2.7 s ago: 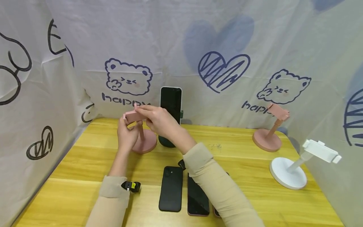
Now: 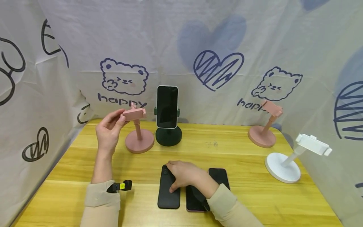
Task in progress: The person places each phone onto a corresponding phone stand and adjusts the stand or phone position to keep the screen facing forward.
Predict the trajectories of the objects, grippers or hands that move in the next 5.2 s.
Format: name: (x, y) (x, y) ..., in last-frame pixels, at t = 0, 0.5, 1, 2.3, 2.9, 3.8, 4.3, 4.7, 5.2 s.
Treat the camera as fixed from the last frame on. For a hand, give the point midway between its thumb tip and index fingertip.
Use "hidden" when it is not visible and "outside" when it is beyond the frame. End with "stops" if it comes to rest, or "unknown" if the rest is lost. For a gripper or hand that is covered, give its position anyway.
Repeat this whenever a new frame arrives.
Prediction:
phone in black case: (168, 187) (169, 187) (169, 185) (173, 165) (174, 137) (176, 130) (178, 130) (177, 129) (180, 127)
left hand: (126, 114) (126, 114) (126, 113) (125, 113) (126, 113) (160, 121) (170, 130) stops
right hand: (167, 173) (167, 173) (167, 169) (177, 148) (186, 128) (189, 124) (191, 125) (188, 123) (191, 118)

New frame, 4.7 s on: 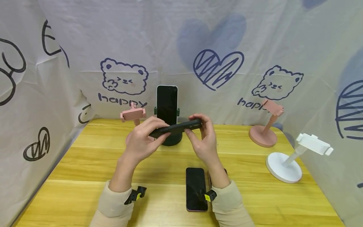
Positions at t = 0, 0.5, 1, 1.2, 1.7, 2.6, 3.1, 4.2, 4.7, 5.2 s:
phone in black case: (176, 128) (179, 127) (182, 127) (184, 128) (192, 134) (184, 127) (182, 122) (170, 107) (153, 89) (136, 88)
left hand: (169, 131) (171, 130) (176, 133) (178, 133) (175, 131) (170, 132) (169, 128) (134, 108) (125, 110) (128, 113)
right hand: (188, 122) (190, 117) (193, 118) (197, 117) (199, 120) (197, 121) (189, 122) (176, 113) (160, 94) (144, 91)

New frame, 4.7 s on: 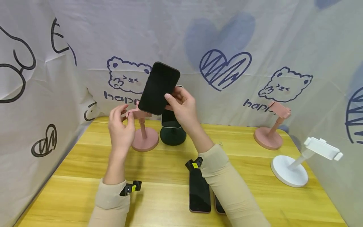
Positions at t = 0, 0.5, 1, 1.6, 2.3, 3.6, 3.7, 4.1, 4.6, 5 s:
phone in black case: (159, 88) (142, 87) (141, 92) (141, 93) (141, 94) (135, 98) (135, 99) (135, 100) stops
right hand: (165, 94) (150, 91) (147, 94) (147, 95) (147, 97) (143, 90) (144, 87) (146, 88) stops

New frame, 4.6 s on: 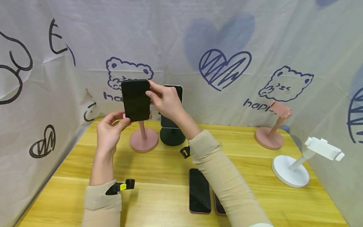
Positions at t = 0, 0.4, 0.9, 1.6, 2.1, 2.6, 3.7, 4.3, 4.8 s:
phone in black case: (136, 100) (135, 101) (136, 103) (137, 111) stops
right hand: (147, 89) (147, 89) (147, 92) (147, 100) (146, 99) (148, 100) (239, 115) (271, 121) (278, 117)

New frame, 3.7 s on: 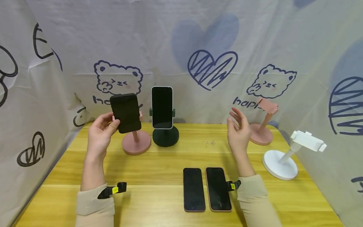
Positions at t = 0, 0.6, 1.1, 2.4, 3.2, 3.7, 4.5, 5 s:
pink phone stand: (265, 123) (265, 120) (264, 121) (246, 123) (216, 124) (201, 126) (195, 129) (194, 129)
left hand: (120, 118) (120, 118) (120, 118) (121, 118) (121, 117) (121, 117) (120, 116) (112, 108)
right hand: (228, 113) (260, 118) (266, 114) (246, 113) (216, 113) (201, 113) (194, 118) (193, 118)

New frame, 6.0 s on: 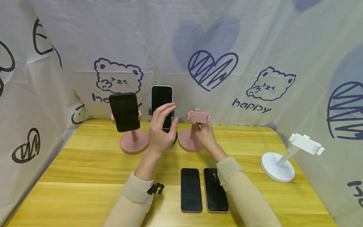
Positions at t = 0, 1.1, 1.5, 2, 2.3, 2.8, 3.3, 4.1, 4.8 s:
phone with purple-pink edge: (191, 190) (191, 190) (191, 190) (191, 190) (191, 190) (191, 190) (191, 190) (191, 188) (193, 170)
left hand: (176, 112) (191, 113) stops
right hand: (192, 116) (193, 120) (193, 119) (194, 123) (191, 135) (185, 161) (185, 177) (185, 172) (191, 153)

